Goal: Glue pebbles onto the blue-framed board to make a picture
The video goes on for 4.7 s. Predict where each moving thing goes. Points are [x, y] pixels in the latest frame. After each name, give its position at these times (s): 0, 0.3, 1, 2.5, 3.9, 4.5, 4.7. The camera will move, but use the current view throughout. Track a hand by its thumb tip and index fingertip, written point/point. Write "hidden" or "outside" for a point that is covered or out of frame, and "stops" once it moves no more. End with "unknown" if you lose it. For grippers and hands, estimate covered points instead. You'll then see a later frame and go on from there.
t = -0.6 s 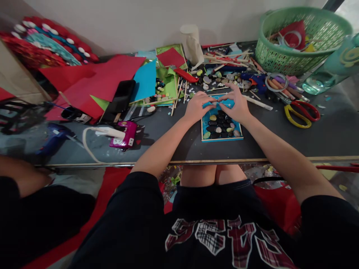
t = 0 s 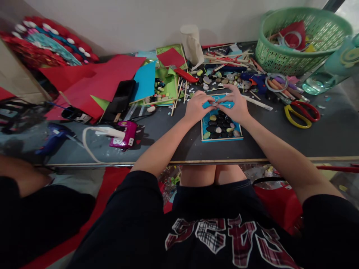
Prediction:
small whitish pebble: [215, 103] [216, 101] [213, 109] [215, 112] [217, 99] stops
left hand: [218, 106]/[214, 102] [218, 103]/[215, 100] [213, 113]/[214, 111] [214, 111]/[217, 113] [218, 97]/[216, 101] [219, 100]/[217, 103] [220, 99]/[219, 102]
right hand: [214, 107]/[220, 85] [219, 102]/[224, 83] [226, 96]/[226, 92] [224, 97]/[223, 96] [221, 101]/[221, 101] [217, 103]/[220, 103] [219, 100]/[220, 102]

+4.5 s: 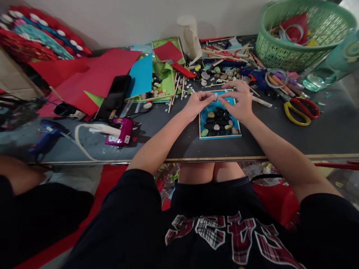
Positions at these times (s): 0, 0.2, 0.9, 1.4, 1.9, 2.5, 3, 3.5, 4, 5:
left hand: [217, 96]/[216, 99] [219, 95]/[218, 98] [219, 98]/[218, 96] [219, 97]/[219, 96] [217, 96]/[218, 95] [219, 96]/[218, 94] [219, 99]/[215, 96] [216, 98]/[214, 98] [217, 99]/[213, 99] [218, 98]/[209, 103]
right hand: [216, 99]/[218, 99] [218, 96]/[218, 98] [218, 99]/[216, 93] [215, 102]/[214, 91] [215, 102]/[214, 94] [215, 100]/[216, 96] [216, 99]/[215, 97] [216, 99]/[216, 98] stops

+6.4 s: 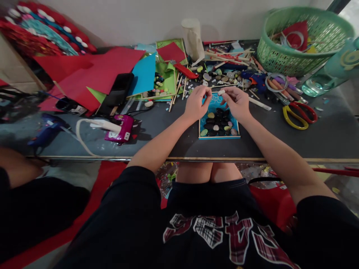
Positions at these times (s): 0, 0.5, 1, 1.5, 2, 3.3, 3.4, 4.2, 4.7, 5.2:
small whitish pebble: [222, 93] [213, 98] [213, 104] [214, 108] stops
left hand: [211, 94]/[211, 96] [215, 95]/[216, 95] [214, 107]/[214, 104] [217, 112]/[215, 105] [215, 113]/[213, 110] [214, 112]/[214, 111] [215, 112]/[214, 111] [214, 109]/[214, 109] stops
right hand: [222, 94]/[218, 93] [216, 100]/[211, 100] [215, 105]/[211, 106] [219, 99]/[218, 99] [219, 100]/[218, 101] [217, 103]/[215, 104] [217, 103]/[215, 104] [220, 100]/[218, 102] [239, 87]/[235, 88] [271, 86]/[267, 86]

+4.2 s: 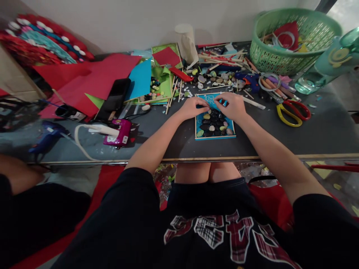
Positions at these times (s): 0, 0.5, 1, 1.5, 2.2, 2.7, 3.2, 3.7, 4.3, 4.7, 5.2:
white tape roll: [269, 81] [269, 81] [267, 79] [257, 68] [211, 90] [220, 85] [221, 85] [222, 86] [223, 87] stops
left hand: [209, 109]/[210, 110] [210, 111]/[211, 110] [210, 109]/[212, 110] [209, 107]/[212, 104] [214, 102]/[215, 88] [212, 101]/[218, 94] [211, 102]/[214, 88] [210, 103]/[215, 90] [210, 102]/[214, 90] [209, 102]/[213, 94] [210, 104]/[216, 94]
right hand: [215, 101]/[213, 103] [232, 87]/[229, 88] [265, 85]/[261, 85] [254, 77]/[252, 79] [214, 101]/[210, 94] [217, 97]/[216, 99] stops

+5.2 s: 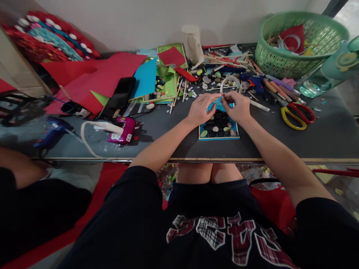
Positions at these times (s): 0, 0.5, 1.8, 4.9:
white tape roll: [231, 87] [227, 88] [229, 89] [281, 85]
left hand: [215, 105]/[221, 95] [217, 104]/[217, 94] [215, 108]/[212, 110] [205, 95]/[203, 85]
right hand: [222, 100]/[222, 101] [221, 101]/[218, 99] [232, 90]/[230, 95] unknown

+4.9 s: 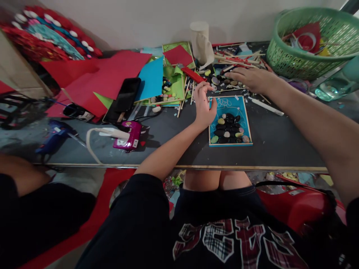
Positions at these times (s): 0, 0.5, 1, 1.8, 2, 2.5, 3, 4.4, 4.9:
pale yellow pebble: hidden hidden [234, 86] [230, 102] [234, 99] [229, 102] [224, 97] [227, 102] [227, 106]
left hand: [215, 98]/[213, 87] [215, 99]/[214, 89] [223, 101]/[223, 88] [214, 95]/[214, 92] [211, 93]/[210, 84] [229, 108]/[230, 100] [225, 103]/[226, 93] [228, 106]/[230, 98] [229, 108]/[233, 103]

